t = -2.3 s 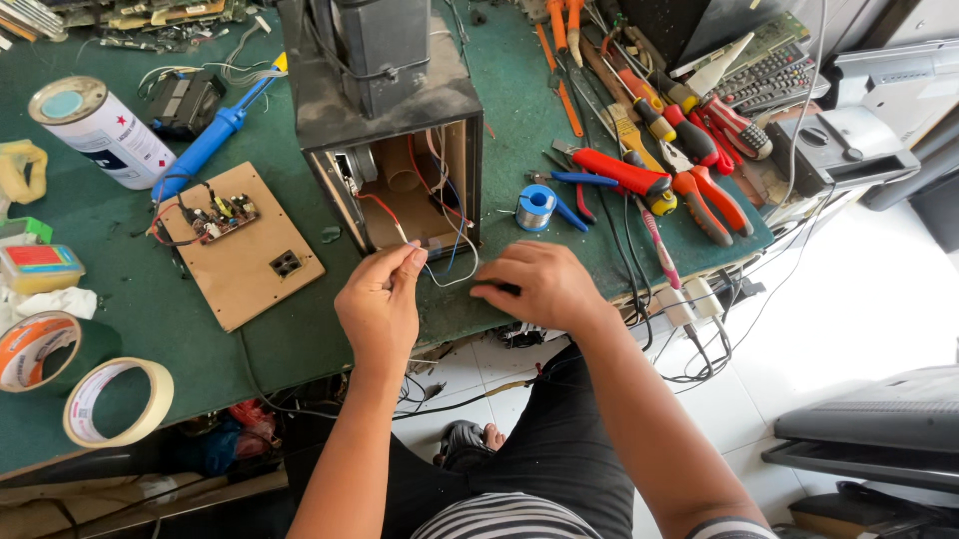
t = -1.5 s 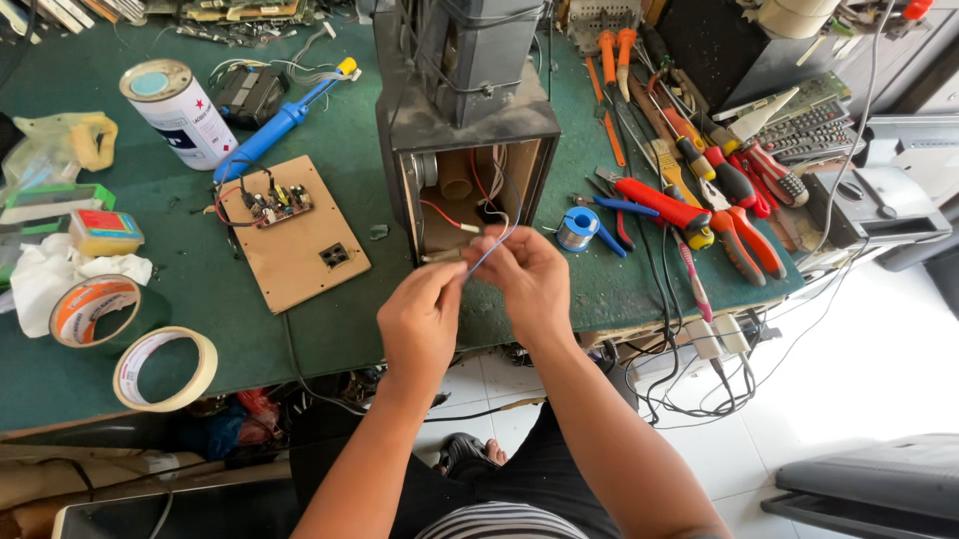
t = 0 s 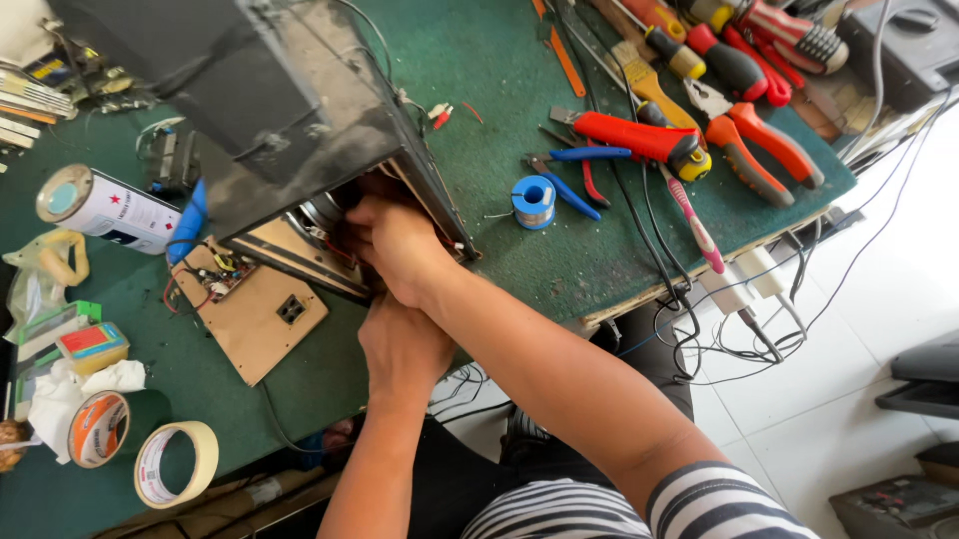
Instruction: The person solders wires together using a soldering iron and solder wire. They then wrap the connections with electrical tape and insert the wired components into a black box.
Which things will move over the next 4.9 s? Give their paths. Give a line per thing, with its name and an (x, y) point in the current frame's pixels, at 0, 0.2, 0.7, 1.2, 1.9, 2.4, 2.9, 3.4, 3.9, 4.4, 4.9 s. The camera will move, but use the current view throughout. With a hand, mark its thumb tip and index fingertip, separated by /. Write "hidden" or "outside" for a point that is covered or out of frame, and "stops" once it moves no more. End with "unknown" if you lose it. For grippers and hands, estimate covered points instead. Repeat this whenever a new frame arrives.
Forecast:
left hand: (429, 294)/(432, 314) (426, 309)/(431, 318) (430, 324)/(437, 317) (419, 313)/(427, 314) (428, 315)/(434, 326) stops
right hand: (343, 201)/(337, 205) (337, 176)/(341, 188) (397, 198)/(399, 212) (355, 200)/(354, 197) (366, 203)/(367, 204) (366, 196)/(362, 202) (371, 198)/(366, 201) (364, 210)/(365, 211) (346, 218)/(359, 209) (347, 215)/(359, 202) (344, 220)/(359, 216)

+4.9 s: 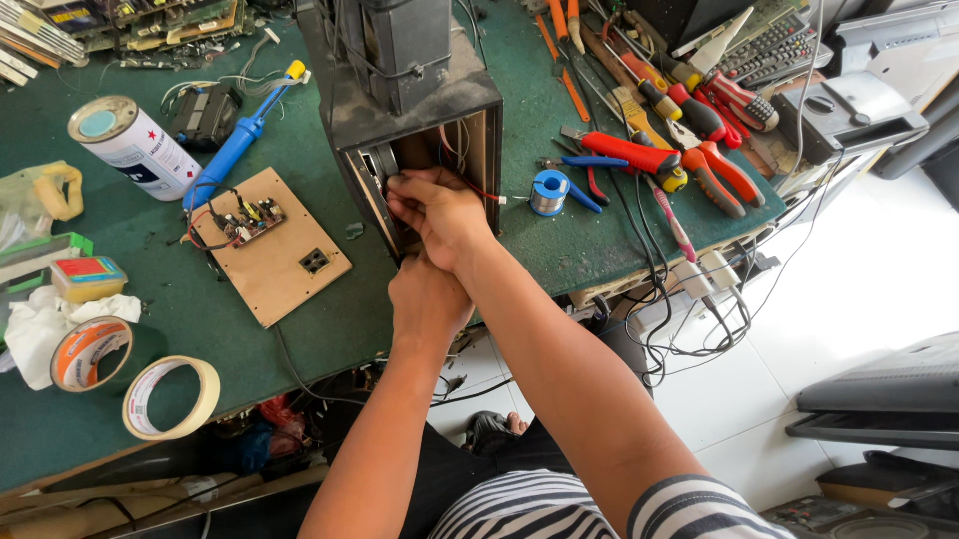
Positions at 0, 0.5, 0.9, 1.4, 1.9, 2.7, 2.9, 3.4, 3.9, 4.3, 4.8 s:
left hand: (451, 272)/(453, 276) (444, 267)/(449, 278) (396, 298)/(397, 272) (328, 320)/(333, 299) (171, 332)/(193, 312) (189, 320)/(194, 309) (192, 318)/(190, 304) (177, 323)/(175, 276) (251, 270)/(241, 259) (234, 275)/(214, 276) (259, 261)/(248, 247)
right hand: (393, 177)/(404, 177) (403, 197)/(416, 197) (431, 270)/(440, 257) (340, 336)/(331, 335) (435, 232)/(426, 193) (385, 138)/(368, 143) (382, 139)/(370, 154) (459, 209)/(453, 195) (527, 201)/(520, 185) (492, 227)/(506, 210) (493, 225)/(504, 222)

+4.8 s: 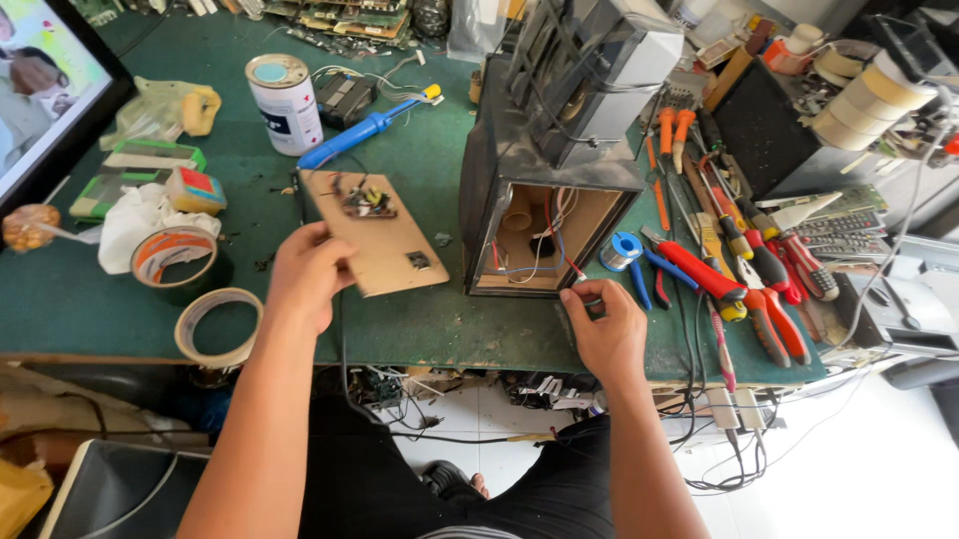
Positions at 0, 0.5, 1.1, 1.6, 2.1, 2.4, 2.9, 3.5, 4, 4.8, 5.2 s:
wooden back panel with circuit board: (375, 231) (411, 370) (520, 416) (554, 367) (561, 359) (558, 345) (541, 279) (561, 366) (560, 362) (538, 391) (537, 399)
red and black wire with white plug: (566, 255) (566, 255) (570, 236) (574, 244) (570, 246) (566, 248) (570, 247) (575, 245) (570, 250) (558, 241) (558, 241)
left hand: (353, 245)/(343, 229) (361, 392)/(369, 353) (469, 437)/(477, 398) (512, 392)/(514, 359) (510, 370)/(518, 346) (504, 351)/(520, 338) (477, 290)/(520, 291) (517, 366)/(540, 352) (505, 353)/(531, 338) (496, 400)/(523, 367) (486, 404)/(516, 375)
right hand: (565, 294)/(576, 295) (572, 299)/(590, 293) (583, 279)/(583, 272) (586, 288)/(575, 286) (585, 290)/(568, 287) (588, 286)/(564, 282) (587, 285)/(587, 294) (594, 286)/(577, 282) (584, 290)/(571, 289) (566, 301)/(562, 285) (524, 296)/(515, 279)

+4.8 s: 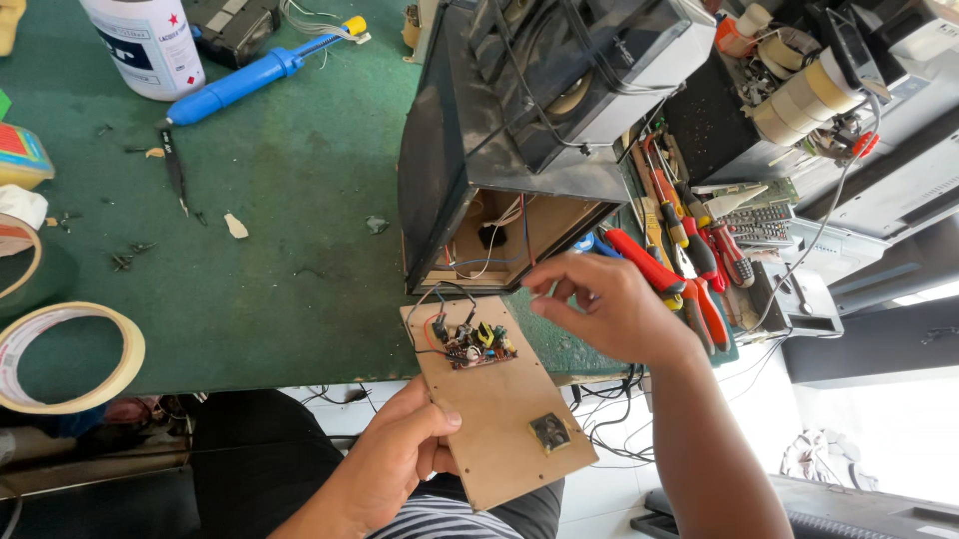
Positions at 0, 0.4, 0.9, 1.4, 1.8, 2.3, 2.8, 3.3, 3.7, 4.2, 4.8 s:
wooden back panel with circuit board: (494, 398) (491, 406) (488, 406) (490, 405) (491, 397) (522, 334) (510, 316) (529, 323) (541, 309) (509, 333) (524, 275)
black RCA socket block with white cable: (491, 235) (491, 235) (492, 248) (493, 264) (494, 279) (548, 286) (558, 283) (582, 281) (583, 274) (567, 276) (573, 231)
left hand: (453, 420)/(480, 374) (441, 423)/(471, 382) (444, 426)/(471, 386) (444, 425)/(471, 389) (442, 408)/(468, 376) (465, 338)/(504, 330) (425, 316)/(486, 315) (449, 353)/(478, 408) (550, 278)/(569, 228) (544, 267)/(558, 237) (547, 235)/(559, 229)
right hand: (534, 309)/(530, 290) (485, 299)/(473, 276) (523, 265)/(510, 270) (481, 232)/(477, 227) (518, 288)/(489, 273) (554, 293)/(517, 276) (564, 288)/(537, 267) (592, 313)/(554, 269) (590, 297)/(568, 262) (559, 306)/(568, 281) (564, 267)/(569, 256)

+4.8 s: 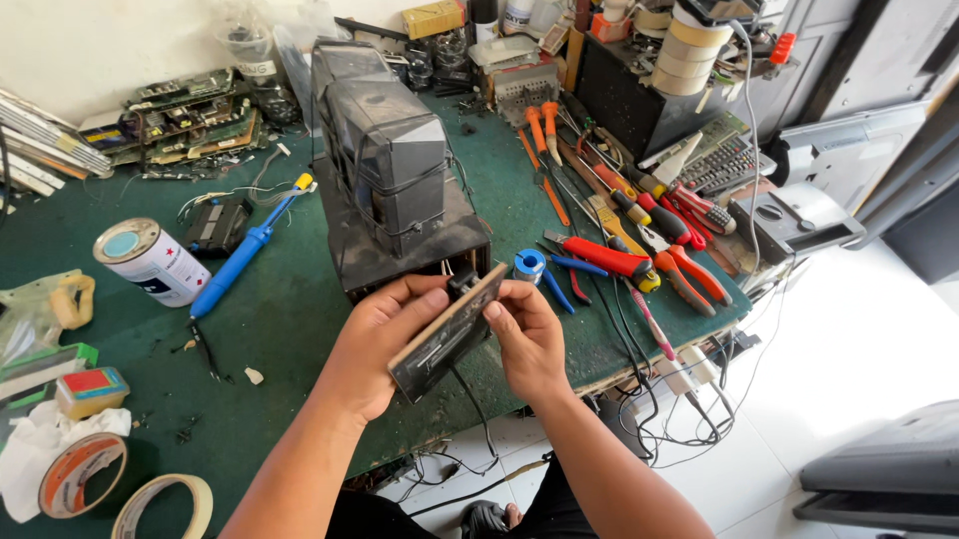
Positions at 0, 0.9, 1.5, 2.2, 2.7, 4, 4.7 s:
wooden back panel with circuit board: (447, 332) (453, 337) (435, 343) (435, 336) (437, 343) (437, 338) (468, 355)
black RCA socket block with white cable: (462, 283) hidden hidden hidden hidden (462, 314) (492, 317)
left hand: (437, 297)/(450, 287) (440, 292)/(465, 283) (434, 338)/(439, 297) (437, 335)/(433, 291) (435, 325)/(419, 281) (444, 343)/(440, 311) (434, 399)/(414, 369)
right hand: (488, 309)/(491, 297) (493, 306)/(497, 290) (471, 322)/(469, 282) (469, 319)/(455, 286) (458, 318)/(449, 298) (474, 320)/(456, 298) (504, 329)/(489, 308)

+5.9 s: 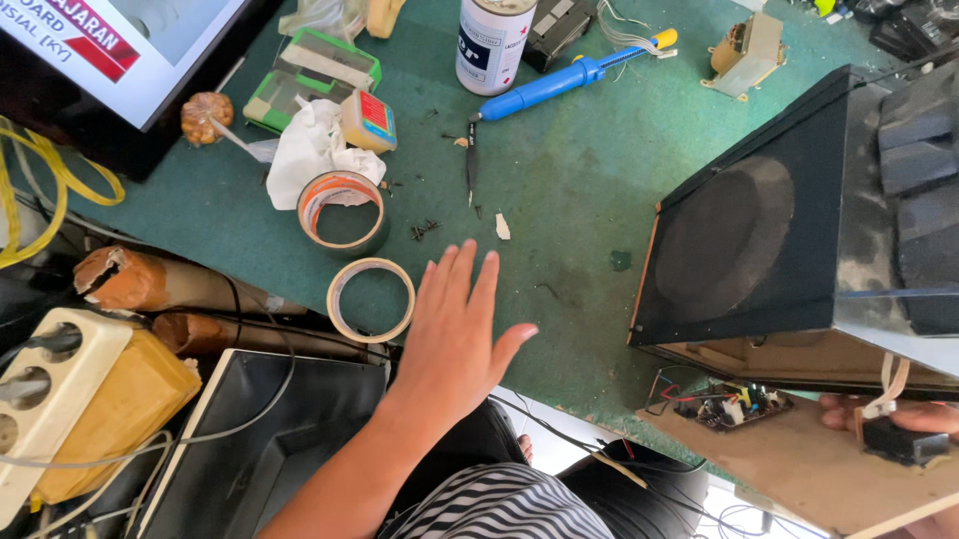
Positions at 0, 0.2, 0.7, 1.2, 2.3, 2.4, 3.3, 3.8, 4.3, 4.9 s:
wooden back panel with circuit board: (809, 457) (809, 450) (800, 455) (801, 451) (788, 409) (830, 438) (825, 454) (820, 440) (845, 444) (882, 437)
black RCA socket block with white cable: (904, 440) (901, 430) (876, 431) (890, 423) hidden hidden hidden hidden hidden hidden
left hand: (532, 318)/(492, 259) (558, 272)/(494, 210) (369, 179)/(384, 188) (395, 174)/(391, 150) (898, 428)/(897, 426) (904, 451)/(894, 447) (884, 417)/(870, 404) (860, 403)/(861, 397) (825, 428)/(922, 372) (859, 428)/(931, 386)
right hand: (913, 447)/(889, 417) (916, 448)/(895, 409) (898, 463)/(889, 419) (894, 442)/(894, 405) (865, 412)/(845, 354) (866, 410)/(849, 352) (874, 434)/(912, 444) (933, 459)/(913, 450) (895, 442)/(893, 438) (860, 438)/(865, 435)

